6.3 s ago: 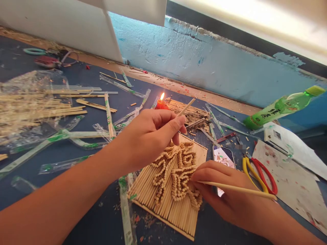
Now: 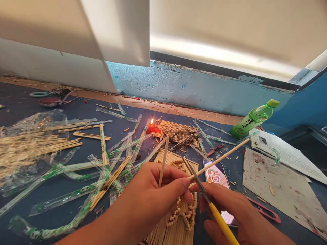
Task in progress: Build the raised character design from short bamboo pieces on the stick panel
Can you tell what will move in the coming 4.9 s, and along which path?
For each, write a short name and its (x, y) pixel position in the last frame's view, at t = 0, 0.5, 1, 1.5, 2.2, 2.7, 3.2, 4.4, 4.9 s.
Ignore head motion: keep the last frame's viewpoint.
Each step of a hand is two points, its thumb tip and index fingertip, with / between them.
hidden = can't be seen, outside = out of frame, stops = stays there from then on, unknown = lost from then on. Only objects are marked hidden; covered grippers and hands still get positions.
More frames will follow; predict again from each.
shorter bamboo stick: (163, 162) (163, 162) (167, 168) (168, 168) (172, 173) (182, 186) (169, 171) (187, 195) (192, 207)
left hand: (199, 181)/(195, 201) (198, 181)/(194, 202) (195, 183)/(198, 204) (196, 182)/(198, 200) (187, 183)/(190, 206) (182, 185)/(181, 210) (190, 182)/(194, 194) (184, 185)/(192, 186) (182, 184)/(193, 179)

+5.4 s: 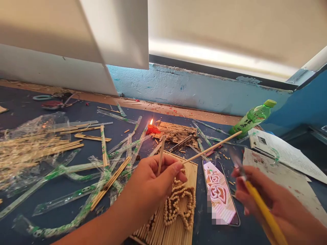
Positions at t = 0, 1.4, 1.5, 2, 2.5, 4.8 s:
scissors with yellow and red handles: hidden (238, 169) (230, 169) (227, 168) (228, 201) (211, 202)
long bamboo stick: (212, 148) (217, 159) (211, 160) (212, 156) (208, 146) (208, 156)
shorter bamboo stick: (161, 155) (166, 159) (168, 162) (168, 163) (164, 169) (157, 161)
left hand: (188, 164)/(186, 176) (193, 170)/(198, 195) (195, 172)/(200, 199) (199, 176)/(205, 200) (194, 173)/(192, 198) (194, 170)/(190, 184)

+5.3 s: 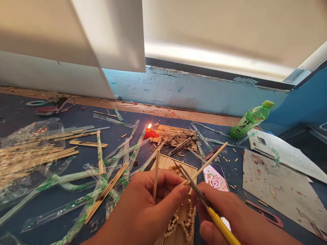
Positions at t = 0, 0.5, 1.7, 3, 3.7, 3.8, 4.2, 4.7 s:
scissors with yellow and red handles: (212, 212) (211, 213) (229, 192) hidden hidden (251, 169) stops
long bamboo stick: (207, 163) (206, 164) (205, 158) (188, 173) (189, 180) (189, 181) (187, 188) (185, 187)
shorter bamboo stick: (156, 174) (157, 176) (156, 169) (173, 176) (163, 162) (166, 165) (170, 170) (169, 170)
left hand: (196, 190)/(191, 195) (194, 189)/(191, 198) (189, 177)/(187, 200) (189, 177)/(184, 207) (185, 171)/(191, 191) (185, 173)/(187, 203) (188, 176)/(193, 209) (185, 177)/(188, 216)
right hand: (198, 226)/(194, 217) (198, 219)/(196, 217) (212, 217)/(201, 196) (202, 170)/(193, 169) (204, 171)/(197, 172) (203, 178)/(195, 183) (202, 183)/(190, 187) (200, 187)/(188, 189)

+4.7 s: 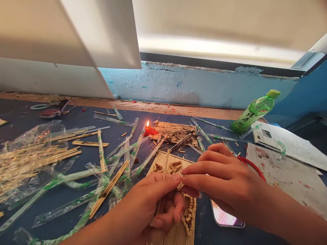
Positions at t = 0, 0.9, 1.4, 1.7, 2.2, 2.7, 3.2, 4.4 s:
scissors with yellow and red handles: (249, 167) (249, 167) (249, 167) (249, 167) (249, 167) (249, 167) (242, 170) (206, 208)
long bamboo stick: (182, 184) (187, 190) (189, 192) (188, 194) (188, 191) (188, 187) (195, 159) (198, 159)
shorter bamboo stick: (166, 167) (166, 169) (169, 173) (168, 172) (167, 171) (169, 175) (163, 175) (170, 179)
tiny bamboo piece: (180, 176) (184, 183) (186, 187) (186, 187) (186, 185) (185, 185) hidden hidden
left hand: (183, 174)/(183, 213) (193, 186)/(193, 220) (193, 190)/(198, 214) (190, 188)/(201, 213) (187, 186)/(202, 211) (195, 189)/(194, 210) (191, 183)/(187, 199) (182, 182)/(175, 207)
right hand: (197, 184)/(185, 186) (198, 185)/(190, 191) (198, 186)/(191, 191) (199, 188)/(190, 192) (199, 182)/(192, 188) (200, 184)/(191, 188) (245, 165)/(245, 159) (212, 243)/(188, 189)

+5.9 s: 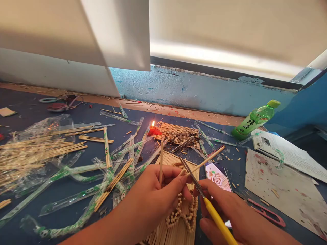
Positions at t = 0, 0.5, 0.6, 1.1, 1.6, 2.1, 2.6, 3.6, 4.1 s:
scissors with yellow and red handles: (207, 202) (206, 202) (206, 201) (205, 202) (205, 201) (205, 202) (205, 202) (204, 204) (218, 191)
long bamboo stick: (206, 160) (203, 159) (205, 159) (203, 163) (205, 161) (204, 165) (205, 165) (204, 166) hidden
shorter bamboo stick: (161, 163) (159, 164) (160, 164) (166, 174) (159, 163) (162, 166) (161, 166) (164, 169) (164, 165)
left hand: (195, 174)/(192, 200) (193, 175)/(188, 202) (192, 176)/(188, 203) (188, 181)/(191, 199) (194, 173)/(192, 194) (195, 180)/(191, 195) (195, 178)/(191, 195) (196, 181)/(192, 198) (193, 173)/(191, 194)
right hand: (201, 223)/(194, 209) (200, 227)/(197, 210) (200, 224)/(197, 209) (201, 233)/(198, 213) (198, 225)/(190, 201) (196, 221)/(189, 202) (197, 229)/(189, 207) (198, 236)/(190, 208) (210, 203)/(205, 195)

